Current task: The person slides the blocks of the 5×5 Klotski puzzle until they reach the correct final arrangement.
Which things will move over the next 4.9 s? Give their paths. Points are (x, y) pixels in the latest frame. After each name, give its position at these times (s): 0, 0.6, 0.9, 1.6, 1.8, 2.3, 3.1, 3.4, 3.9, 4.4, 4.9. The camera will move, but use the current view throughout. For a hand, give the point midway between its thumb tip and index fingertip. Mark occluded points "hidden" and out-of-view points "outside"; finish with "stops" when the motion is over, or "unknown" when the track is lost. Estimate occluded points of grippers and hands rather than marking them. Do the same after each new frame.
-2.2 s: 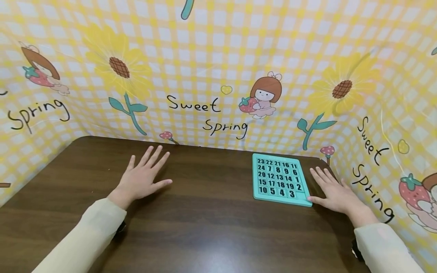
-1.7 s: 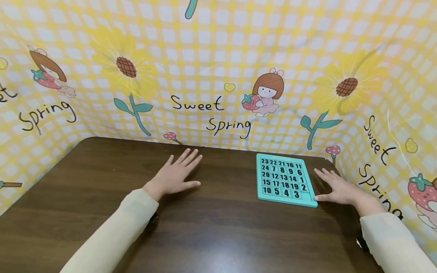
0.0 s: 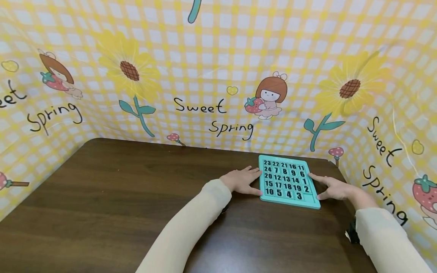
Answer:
teal sliding puzzle board: (287, 181) (284, 183) (283, 184) (271, 187) (267, 188) (256, 191) (237, 199) (231, 202) (222, 206) (217, 207) (217, 207)
number 3 tile: (299, 196) (296, 198) (294, 200) (283, 203) (279, 204) (268, 207) (248, 217) (242, 222) (232, 225) (227, 228) (227, 227)
number 4 tile: (289, 194) (286, 197) (283, 198) (273, 202) (268, 203) (257, 206) (237, 217) (230, 221) (221, 225) (215, 226) (215, 226)
number 5 tile: (279, 193) (276, 195) (273, 197) (263, 200) (258, 201) (246, 205) (226, 216) (219, 220) (209, 224) (203, 226) (203, 225)
number 10 tile: (270, 191) (266, 194) (264, 195) (253, 199) (248, 200) (236, 204) (215, 216) (208, 220) (198, 223) (192, 225) (192, 225)
number 15 tile: (269, 184) (266, 185) (264, 187) (253, 191) (248, 192) (236, 195) (216, 206) (209, 209) (199, 213) (194, 214) (193, 213)
number 20 tile: (268, 176) (265, 178) (263, 179) (252, 182) (248, 183) (236, 186) (216, 196) (210, 199) (201, 202) (195, 203) (195, 203)
number 24 tile: (268, 169) (265, 171) (263, 172) (252, 175) (248, 175) (237, 178) (217, 187) (211, 189) (203, 192) (197, 194) (197, 193)
number 23 tile: (267, 162) (264, 165) (262, 165) (252, 168) (247, 169) (237, 171) (218, 179) (213, 181) (204, 184) (199, 185) (199, 184)
number 22 tile: (276, 164) (273, 165) (271, 167) (260, 169) (256, 170) (246, 172) (227, 179) (222, 182) (214, 185) (209, 185) (209, 185)
number 21 tile: (284, 165) (282, 167) (280, 168) (269, 170) (265, 171) (255, 173) (237, 180) (232, 182) (224, 185) (218, 186) (218, 186)
number 16 tile: (292, 167) (290, 168) (288, 169) (278, 172) (274, 172) (263, 174) (246, 181) (241, 183) (233, 186) (228, 187) (228, 186)
number 11 tile: (301, 168) (299, 170) (296, 171) (287, 173) (283, 174) (272, 175) (255, 181) (250, 184) (243, 187) (237, 188) (237, 187)
right hand: (303, 185) (300, 187) (298, 188) (287, 191) (283, 191) (273, 193) (256, 202) (250, 205) (242, 209) (236, 211) (233, 223)

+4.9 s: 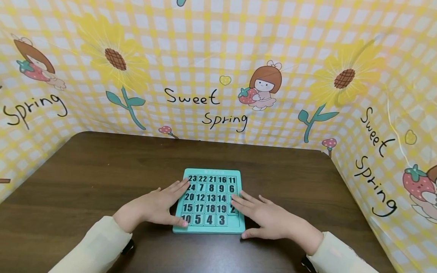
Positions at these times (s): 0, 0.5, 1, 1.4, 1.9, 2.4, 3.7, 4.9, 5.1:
number 3 tile: (222, 220) (222, 220) (224, 220) (226, 220) (233, 220) hidden hidden hidden hidden
right hand: (228, 216) (220, 232) (219, 236) (223, 236) (230, 236) (225, 234) unknown

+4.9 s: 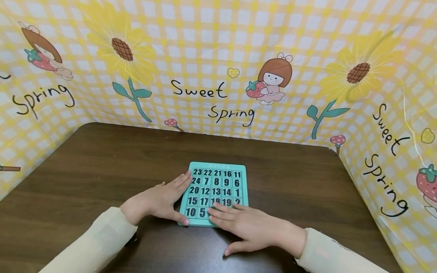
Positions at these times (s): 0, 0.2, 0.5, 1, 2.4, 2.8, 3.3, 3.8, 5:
number 5 tile: (203, 212) (203, 213) (205, 212) (215, 213) hidden hidden hidden hidden hidden
number 10 tile: (191, 212) (191, 212) (191, 212) (191, 212) hidden (195, 212) (199, 212) (203, 212) (203, 212)

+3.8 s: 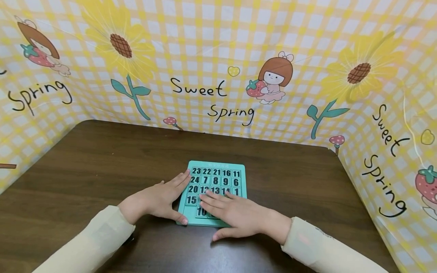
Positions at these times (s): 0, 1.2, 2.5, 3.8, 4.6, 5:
number 15 tile: (191, 200) hidden (190, 212) stops
number 20 tile: (193, 190) (193, 190) hidden (191, 200) stops

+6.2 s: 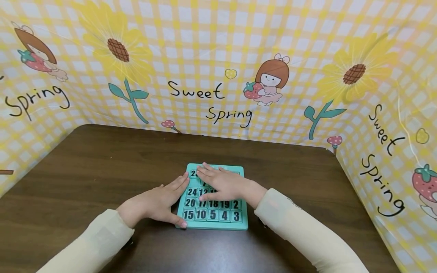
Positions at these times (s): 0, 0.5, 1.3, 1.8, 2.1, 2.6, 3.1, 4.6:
number 23 tile: (195, 174) hidden hidden (194, 183) stops

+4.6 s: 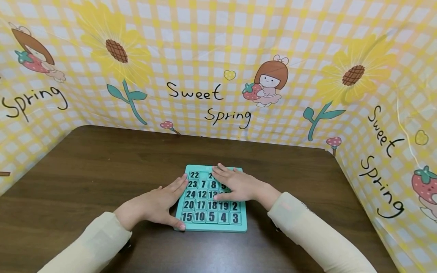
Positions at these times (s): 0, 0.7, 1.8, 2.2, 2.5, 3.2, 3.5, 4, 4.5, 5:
number 16 tile: hidden hidden (224, 177) (221, 177) (218, 177) (214, 176) stops
number 11 tile: (234, 177) (234, 177) (234, 177) (234, 177) (234, 177) (234, 177) (234, 177) (234, 178) (231, 178) (225, 178)

